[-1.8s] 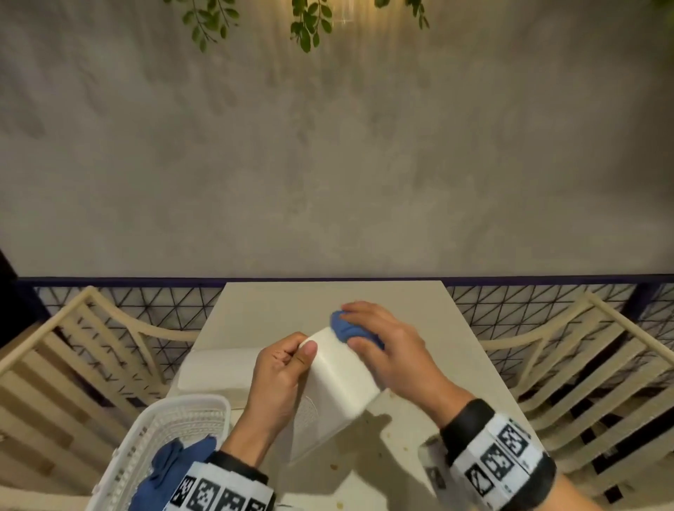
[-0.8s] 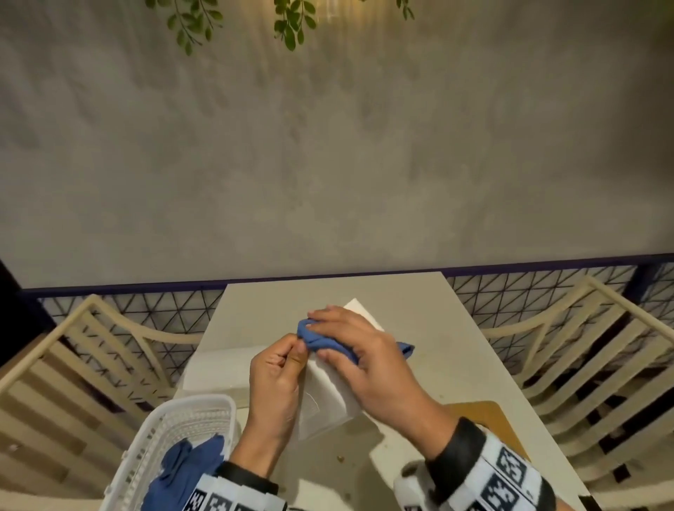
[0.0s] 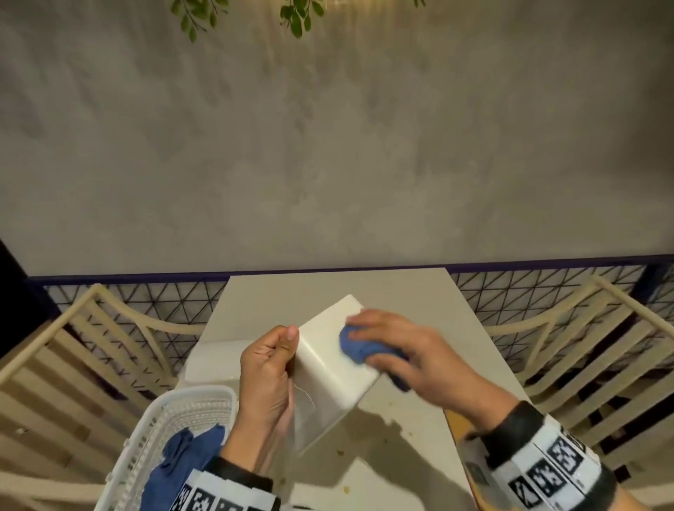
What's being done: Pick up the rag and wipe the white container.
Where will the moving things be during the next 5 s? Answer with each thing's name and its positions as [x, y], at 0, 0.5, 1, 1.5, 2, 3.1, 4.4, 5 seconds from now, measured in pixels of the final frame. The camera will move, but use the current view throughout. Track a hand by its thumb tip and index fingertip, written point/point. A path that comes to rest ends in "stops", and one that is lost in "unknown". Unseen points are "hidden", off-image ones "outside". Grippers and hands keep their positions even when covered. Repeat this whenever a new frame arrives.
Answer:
white rectangular container: [332, 371] [345, 368] [338, 397] [365, 387] [347, 379] [363, 376] [359, 415] [355, 398]
blue rag: [369, 350] [394, 323] [384, 343] [355, 369] [399, 349] [364, 339] [429, 428] [433, 411]
left hand: [297, 329]/[302, 349] [294, 327]/[293, 353] [311, 378]/[311, 374] [303, 372]/[304, 380] [295, 373]/[289, 381] [321, 360]/[314, 375] [308, 439]/[313, 434] [309, 418]/[316, 409]
right hand: [362, 351]/[349, 332] [379, 309]/[367, 294] [363, 336]/[352, 316] [346, 378]/[334, 350] [394, 353]/[380, 336] [351, 343]/[340, 320] [419, 422]/[420, 398] [418, 386]/[418, 380]

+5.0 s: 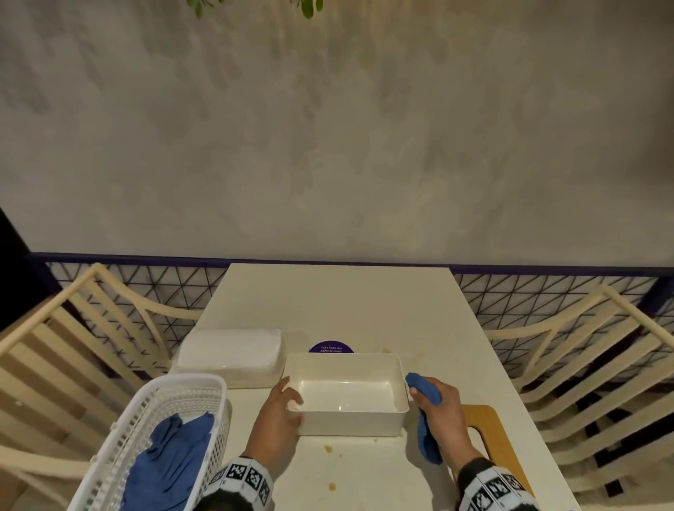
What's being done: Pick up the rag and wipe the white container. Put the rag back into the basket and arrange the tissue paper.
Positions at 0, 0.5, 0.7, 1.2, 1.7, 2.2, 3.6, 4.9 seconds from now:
blue rag: [425, 413] [315, 392] [223, 396] [172, 463] stops
stack of white tissues: [230, 351] [230, 351] [230, 351] [230, 351] [227, 349] [238, 304] [347, 483] [343, 486]
stack of white tissues: [232, 377] [232, 377] [231, 377] [231, 376] [230, 375] [239, 333] outside outside
clear plastic tissue wrapper: [230, 359] [230, 359] [230, 359] [230, 359] [227, 357] [237, 313] [346, 493] [343, 490]
left hand: [298, 413]/[306, 405] [313, 385]/[303, 368] [196, 394]/[190, 377] [130, 424]/[135, 429] [190, 332]/[176, 337] [204, 292]/[195, 302] outside/[325, 459] [288, 418]/[296, 426]
right hand: [411, 388]/[412, 383] [316, 371]/[313, 366] [239, 389]/[239, 386] [197, 389]/[182, 383] [251, 334]/[280, 320] [266, 286]/[291, 280] outside [405, 437]/[406, 413]

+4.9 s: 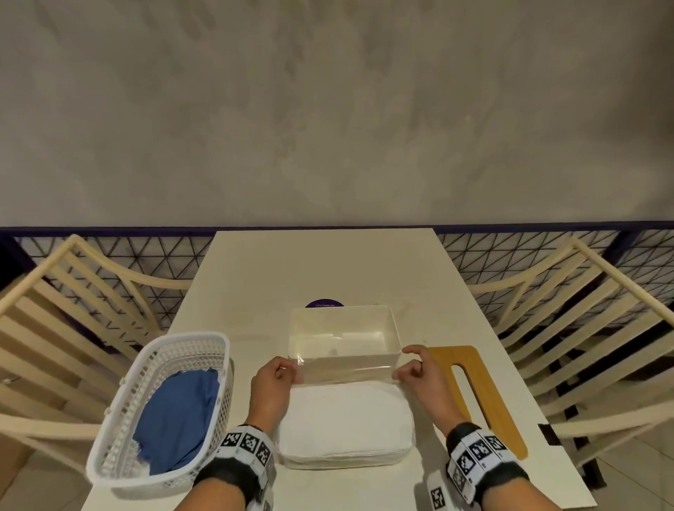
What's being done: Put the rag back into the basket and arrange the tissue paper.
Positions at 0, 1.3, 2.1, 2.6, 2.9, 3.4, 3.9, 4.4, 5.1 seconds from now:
stack of white tissues: [345, 419] [345, 419] [335, 417] [335, 417] [333, 419] [335, 420] [335, 398] [338, 410] [323, 409]
clear plastic tissue wrapper: [345, 421] [345, 425] [341, 449] [342, 450] [340, 454] [336, 432] stops
left hand: [291, 365]/[299, 370] [269, 394]/[281, 410] [305, 458]/[300, 393] [300, 465]/[298, 391] [301, 464]/[299, 391] [315, 456]/[273, 375] [309, 395]/[293, 347] [299, 402]/[298, 349] [300, 375]/[294, 307]
right hand: [400, 373]/[400, 352] [415, 373]/[408, 375] [340, 421]/[343, 389] [343, 421]/[347, 390] [341, 428]/[330, 386] [336, 419]/[322, 396] [338, 398]/[318, 376] [336, 408]/[310, 379] [333, 415]/[314, 375]

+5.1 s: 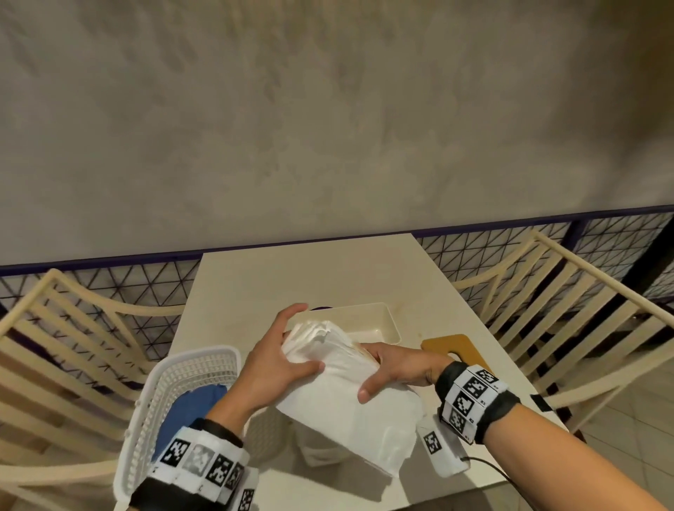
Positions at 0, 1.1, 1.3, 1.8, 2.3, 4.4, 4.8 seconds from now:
stack of white tissues: [348, 395] [346, 325] [347, 324] [347, 329] [345, 341] [345, 331] [345, 331]
stack of white tissues: [324, 448] [324, 448] [324, 448] [324, 448] [324, 448] hidden [354, 422]
clear plastic tissue wrapper: [324, 453] [324, 453] [324, 453] [324, 453] [324, 453] hidden [346, 456]
left hand: [323, 366]/[312, 304] [309, 315]/[294, 309] [308, 317]/[294, 307] [303, 310]/[300, 301] [308, 343]/[314, 331] unknown
right hand: [357, 399]/[334, 367] [377, 313]/[381, 312] [376, 312]/[381, 311] [382, 307]/[384, 291] [384, 334]/[366, 320] unknown

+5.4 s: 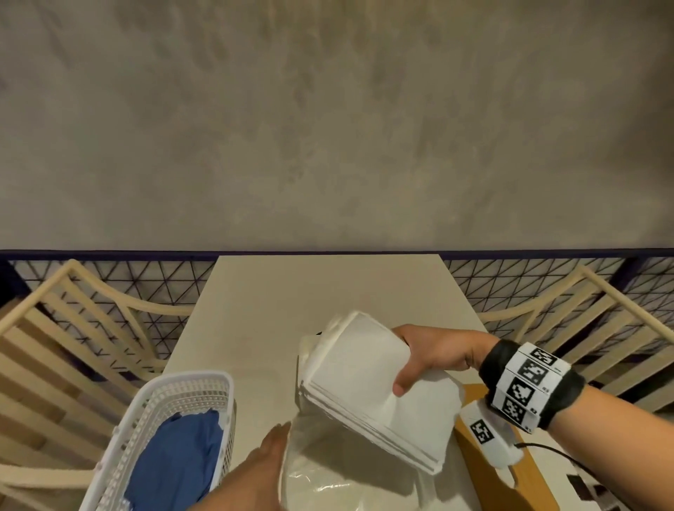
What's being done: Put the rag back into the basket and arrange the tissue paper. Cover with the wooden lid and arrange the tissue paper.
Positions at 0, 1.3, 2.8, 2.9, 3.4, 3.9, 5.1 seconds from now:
stack of white tissues: [379, 390] [370, 340] [359, 350] [358, 349] [361, 351] [365, 340] [365, 340]
clear plastic tissue wrapper: [348, 472] [354, 450] stops
slotted wooden lid: [505, 464] [505, 464] [505, 464] [505, 464] [505, 464] [489, 439] [366, 342]
left hand: [309, 497]/[289, 406] [330, 315]/[311, 331] [332, 369]/[334, 344] [329, 377]/[334, 346] [318, 383]/[331, 351] [318, 371]/[315, 347] [320, 330]/[304, 329]
right hand: [392, 391]/[368, 362] [407, 339]/[404, 335] [386, 371]/[374, 342] [396, 371]/[378, 343] [397, 366]/[378, 350] [490, 397]/[489, 389] [404, 337]/[424, 342]

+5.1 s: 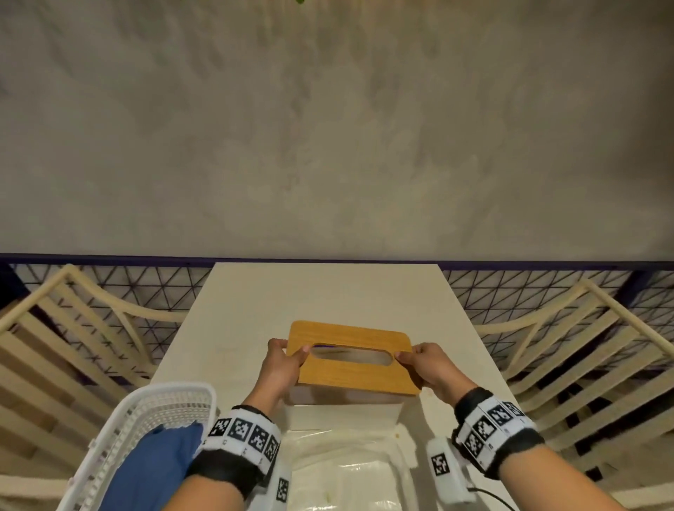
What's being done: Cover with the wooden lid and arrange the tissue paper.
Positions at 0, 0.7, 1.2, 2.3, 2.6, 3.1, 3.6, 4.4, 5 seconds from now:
slotted wooden lid: [352, 358] [344, 374] stops
left hand: [306, 344]/[290, 342] [301, 377]/[295, 381] [307, 388]/[299, 343] [312, 395]/[303, 359] [308, 394]/[301, 352] [326, 387]/[306, 352] [335, 394]/[308, 351] stops
right hand: [393, 353]/[412, 359] [399, 374]/[397, 352] [383, 391]/[378, 344] [388, 380]/[389, 344] [387, 392]/[379, 350] [375, 375]/[377, 360] [342, 370]/[343, 374] [340, 372]/[346, 377] [340, 374]/[331, 375]

